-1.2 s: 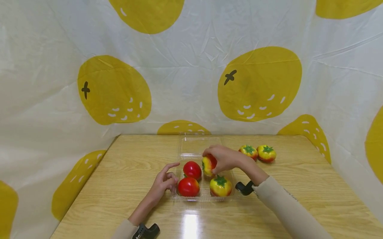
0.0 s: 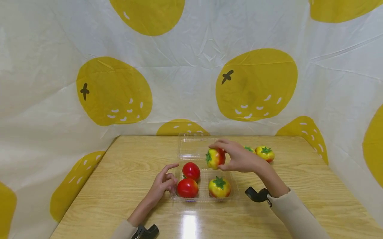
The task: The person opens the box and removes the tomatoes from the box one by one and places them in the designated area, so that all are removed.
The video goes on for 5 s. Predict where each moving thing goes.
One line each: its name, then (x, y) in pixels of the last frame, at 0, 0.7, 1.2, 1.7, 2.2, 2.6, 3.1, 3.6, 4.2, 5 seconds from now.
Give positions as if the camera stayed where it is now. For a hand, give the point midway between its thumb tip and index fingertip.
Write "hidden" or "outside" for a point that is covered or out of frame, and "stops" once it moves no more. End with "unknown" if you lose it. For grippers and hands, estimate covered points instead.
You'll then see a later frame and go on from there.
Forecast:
yellow-red tomato with green stem: (215, 158) (226, 158) (230, 159) (233, 157) (239, 153) (247, 149) (256, 145) (264, 142) (270, 141) (277, 141)
right hand: (217, 159) (229, 158) (235, 161) (237, 157) (242, 154) (251, 150) (260, 146) (268, 143) (275, 141) (282, 141)

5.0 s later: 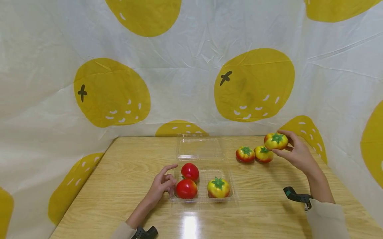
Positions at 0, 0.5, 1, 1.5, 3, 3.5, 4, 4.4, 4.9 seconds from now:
yellow-red tomato with green stem: (276, 141) (281, 143) (284, 145) (286, 148) (282, 154) stops
right hand: (281, 141) (286, 143) (290, 145) (291, 147) (287, 153) stops

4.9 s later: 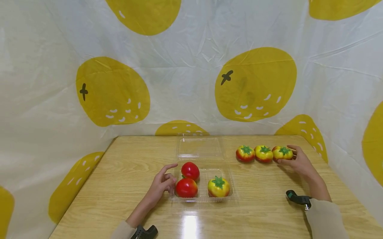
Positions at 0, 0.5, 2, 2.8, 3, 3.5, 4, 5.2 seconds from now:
right hand: (289, 153) (290, 151) (271, 141) (246, 149) (239, 154) (227, 168) (224, 176) (216, 184)

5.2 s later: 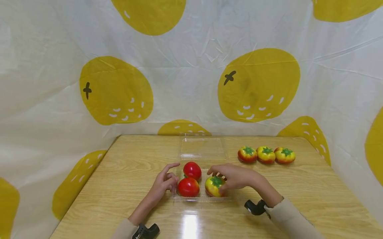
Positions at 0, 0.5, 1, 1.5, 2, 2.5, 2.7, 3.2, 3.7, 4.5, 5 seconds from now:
yellow-red tomato with green stem: (215, 187) (215, 185) (214, 179) (214, 176) (217, 176) (218, 175) (219, 173) (223, 171) (228, 167) (235, 164) (238, 162)
right hand: (218, 185) (217, 185) (216, 179) (215, 177) (217, 177) (220, 177) (221, 176) (225, 173) (229, 169) (236, 165) (240, 163)

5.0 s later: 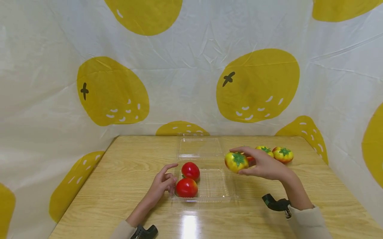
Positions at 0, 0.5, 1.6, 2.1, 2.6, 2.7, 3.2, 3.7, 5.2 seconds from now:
yellow-red tomato with green stem: (236, 162) (242, 160) (251, 159) (253, 161) (253, 163) (253, 164) (253, 166) stops
right hand: (238, 163) (244, 161) (253, 159) (256, 161) (257, 163) (257, 164) (257, 165) stops

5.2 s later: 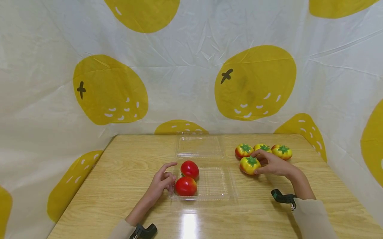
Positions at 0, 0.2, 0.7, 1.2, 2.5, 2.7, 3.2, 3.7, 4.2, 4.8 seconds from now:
right hand: (257, 165) (257, 165) (258, 166) (258, 166) (261, 158) (260, 156) (258, 152) (254, 150) (251, 149) (247, 150)

